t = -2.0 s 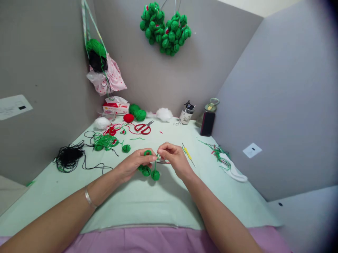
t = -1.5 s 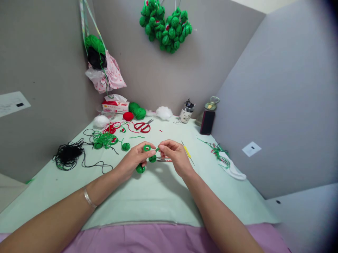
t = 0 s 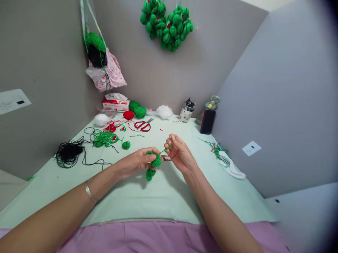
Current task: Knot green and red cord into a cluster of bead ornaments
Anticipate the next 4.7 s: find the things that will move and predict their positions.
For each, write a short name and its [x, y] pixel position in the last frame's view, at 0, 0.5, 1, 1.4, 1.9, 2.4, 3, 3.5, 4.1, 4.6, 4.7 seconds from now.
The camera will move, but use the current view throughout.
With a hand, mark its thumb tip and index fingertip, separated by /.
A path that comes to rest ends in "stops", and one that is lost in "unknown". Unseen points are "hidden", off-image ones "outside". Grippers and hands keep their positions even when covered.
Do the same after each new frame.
green crocheted ball cluster: [152, 164] [145, 154] [144, 156] [144, 156] [147, 154] [147, 155] [148, 159] [148, 164] stops
left hand: [159, 155]/[161, 158] [147, 138]/[153, 142] [147, 137]/[153, 147] [147, 138]/[152, 149] [151, 142]/[156, 137] [155, 148]/[157, 141] [157, 157]/[158, 155] [160, 159]/[159, 164] [159, 157]/[161, 157] [159, 155]/[157, 159] [160, 155]/[157, 160]
right hand: [171, 136]/[171, 139] [166, 141]/[164, 136] [160, 145]/[158, 146] [161, 147]/[157, 148] [159, 146]/[159, 146] [158, 147]/[157, 147] [157, 151]/[155, 153] [164, 140]/[165, 146] [169, 138]/[169, 139] [166, 139]/[165, 140] [169, 138]/[170, 138]

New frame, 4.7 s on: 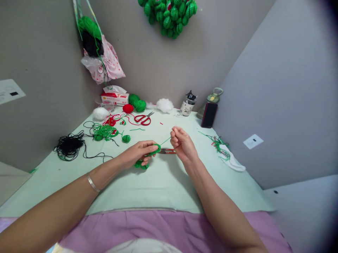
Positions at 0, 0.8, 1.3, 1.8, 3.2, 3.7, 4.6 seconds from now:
green crocheted ball cluster: [147, 156] [147, 154] [148, 154] [148, 154] [148, 144] stops
left hand: [160, 149]/[157, 153] [158, 145]/[157, 149] [158, 146]/[157, 147] [157, 146]/[157, 146] [151, 141]/[152, 133] [152, 144]/[153, 135] [152, 143]/[153, 136]
right hand: [169, 131]/[170, 132] [160, 145]/[157, 145] [166, 133]/[163, 131] [180, 125]/[175, 125] [162, 141]/[158, 144] [160, 143]/[156, 146] [159, 144]/[156, 143]

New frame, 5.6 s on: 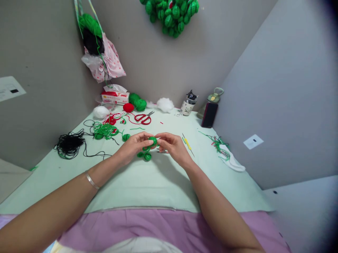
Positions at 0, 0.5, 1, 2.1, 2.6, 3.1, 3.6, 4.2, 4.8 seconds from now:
left hand: [155, 141]/[155, 138] [156, 142]/[158, 141] [158, 144]/[159, 146] [157, 145]/[159, 142] [152, 138]/[154, 133] [151, 138]/[154, 133] [153, 142]/[154, 136] stops
right hand: [157, 141]/[155, 139] [155, 142]/[158, 145] [161, 137]/[162, 139] [173, 129]/[172, 131] [162, 140]/[158, 141] [162, 142]/[158, 145] [160, 143]/[156, 145] stops

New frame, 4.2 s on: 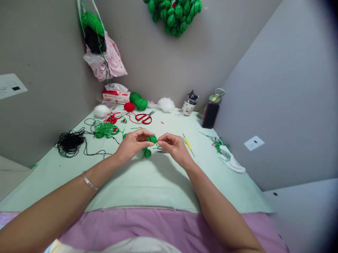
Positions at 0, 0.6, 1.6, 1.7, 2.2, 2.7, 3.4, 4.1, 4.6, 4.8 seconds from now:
green crocheted ball cluster: [149, 147] [149, 146] [149, 146] [150, 146] [151, 152] [152, 150] [151, 153] [151, 154] [151, 154] [152, 161]
left hand: [156, 144]/[154, 136] [155, 142]/[154, 136] [156, 143]/[155, 137] [156, 144]/[155, 138] [155, 155]/[156, 152] [156, 151]/[157, 149] [158, 147]/[157, 149] [161, 147]/[157, 147] [160, 149]/[157, 149] [163, 151]/[160, 153]
right hand: [158, 142]/[159, 144] [159, 142]/[159, 143] [157, 143]/[159, 138] [158, 140]/[159, 139] [164, 140]/[163, 142] [157, 147]/[156, 148] [158, 143]/[159, 146] [160, 134]/[162, 137] [162, 134]/[164, 140] [170, 131]/[172, 136]

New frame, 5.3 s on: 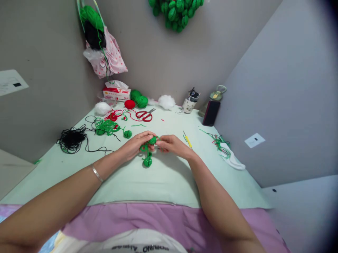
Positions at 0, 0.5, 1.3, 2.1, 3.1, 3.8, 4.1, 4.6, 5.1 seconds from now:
orange thread snips: [164, 147] [164, 147] [167, 147] [159, 141] [178, 147] stops
small crocheted watermelon slice with yarn tail: [116, 128] [116, 128] [116, 128] [116, 128] [116, 128] [116, 128] [116, 128] [121, 130] [130, 114]
left hand: [156, 136]/[157, 138] [160, 142]/[158, 146] [151, 135]/[155, 130] [156, 144]/[160, 132] [145, 132]/[145, 121] [116, 118]/[116, 119] [119, 125]/[118, 125] [120, 130]/[118, 129] [131, 119]/[128, 118]
right hand: [158, 141]/[159, 147] [165, 128]/[172, 135] [172, 153]/[169, 150] [159, 141]/[158, 147] [157, 147]/[148, 143] [153, 151]/[148, 151] [153, 151]/[149, 152] [154, 150]/[150, 152] [153, 144]/[150, 139]

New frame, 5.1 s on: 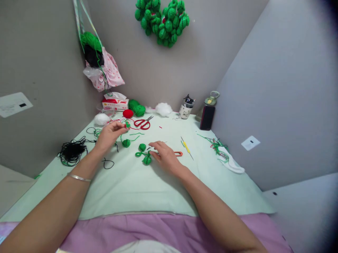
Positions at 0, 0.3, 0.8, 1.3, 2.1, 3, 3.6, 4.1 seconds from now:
small crocheted watermelon slice with yarn tail: [127, 125] [153, 148] [157, 144] [170, 133] [167, 137] [167, 140] [165, 145] [170, 139]
small red and green crocheted piece: [123, 127] [123, 127] [123, 127] [123, 127] [123, 127] [123, 125] [155, 140] hidden
single green crocheted ball: hidden [118, 148] [124, 148] [115, 142] [150, 139] stops
left hand: [129, 129]/[126, 129] [155, 151]/[151, 151] [127, 146]/[125, 140] [124, 133]/[123, 129] [139, 136]/[140, 130] [127, 129]/[124, 127] [161, 144]/[162, 135] [152, 139]/[151, 146]
right hand: [151, 152]/[148, 147] [150, 148]/[148, 144] [158, 143]/[156, 141] [173, 132]/[171, 129] [168, 135]/[167, 134] [168, 136]/[166, 136] [164, 139]/[162, 138] [170, 134]/[169, 134]

